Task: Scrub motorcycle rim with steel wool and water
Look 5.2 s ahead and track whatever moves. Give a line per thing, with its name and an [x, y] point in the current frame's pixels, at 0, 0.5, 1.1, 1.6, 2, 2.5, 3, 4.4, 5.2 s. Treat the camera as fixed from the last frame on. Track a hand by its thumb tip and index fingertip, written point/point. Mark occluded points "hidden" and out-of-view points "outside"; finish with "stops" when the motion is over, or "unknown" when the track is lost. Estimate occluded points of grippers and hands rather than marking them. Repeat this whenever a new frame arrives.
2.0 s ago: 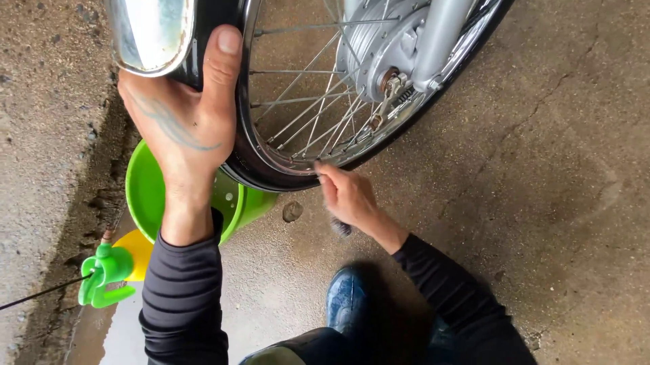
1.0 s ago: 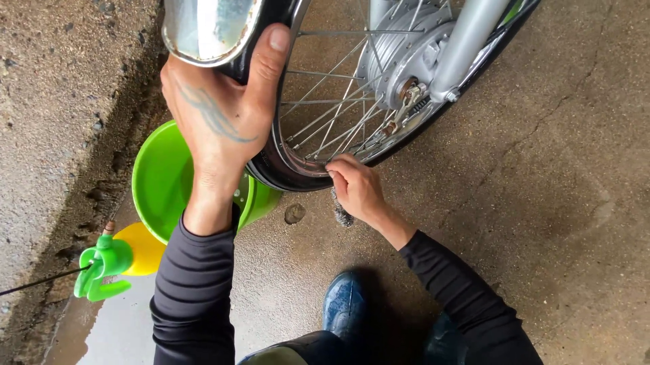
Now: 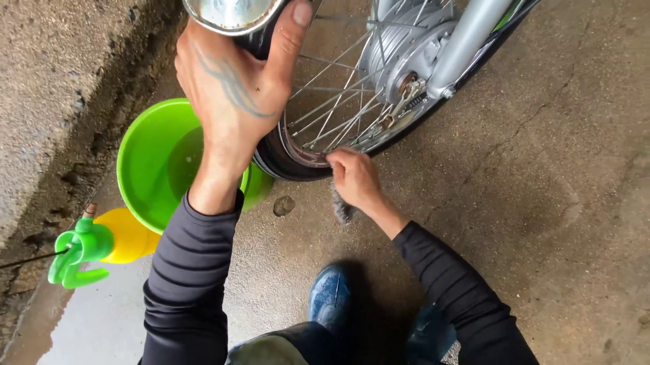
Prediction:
steel wool scrubber: [341, 206] [347, 201] [342, 207] [378, 188] [402, 173] [400, 178] [398, 184] hidden [488, 196]
spoked motorcycle front wheel: [391, 56] [395, 53] [409, 54] [420, 56] [417, 56] [410, 54] [413, 58] [419, 51] [459, 103]
left hand: [304, 3]/[266, 19] [305, 4]/[268, 18] [308, 3]/[270, 16] [306, 4]/[263, 22] [296, 5]/[251, 36] [297, 10]/[251, 35] [308, 10]/[260, 37] [296, 16]/[254, 37] [423, 248]/[357, 167]
right hand: [334, 160]/[326, 158] [337, 160]/[329, 160] [337, 159]/[329, 158] [376, 147]/[369, 147] [399, 140]/[392, 126] [422, 125]/[421, 116] [395, 146]/[384, 138] [441, 113]/[438, 95] [507, 150]/[504, 133]

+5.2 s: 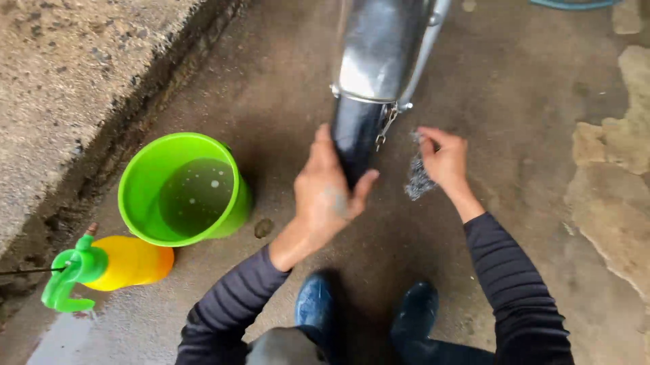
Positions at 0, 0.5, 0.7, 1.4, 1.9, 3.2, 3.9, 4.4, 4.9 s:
steel wool scrubber: [418, 174] [441, 170] [405, 176] [345, 150] [347, 148] [335, 143] [242, 173] [191, 193] [135, 81]
spoked motorcycle front wheel: [372, 86] [394, 90] [350, 96] [327, 85] [327, 84] [322, 85] [341, 78] stops
left hand: [371, 174]/[324, 126] [405, 194]/[367, 133] [327, 173]/[288, 114] [263, 138]/[231, 98] [260, 135]/[229, 95] [254, 141]/[222, 104] [253, 183]/[211, 157] [202, 193]/[196, 184] [184, 103]/[127, 55]
right hand: [422, 141]/[416, 129] [453, 143]/[451, 133] [409, 148]/[410, 138] [350, 122]/[353, 133] [363, 115]/[363, 120] [357, 117]/[358, 119] [259, 169]/[256, 162] [254, 189]/[245, 183] [268, 103]/[261, 103]

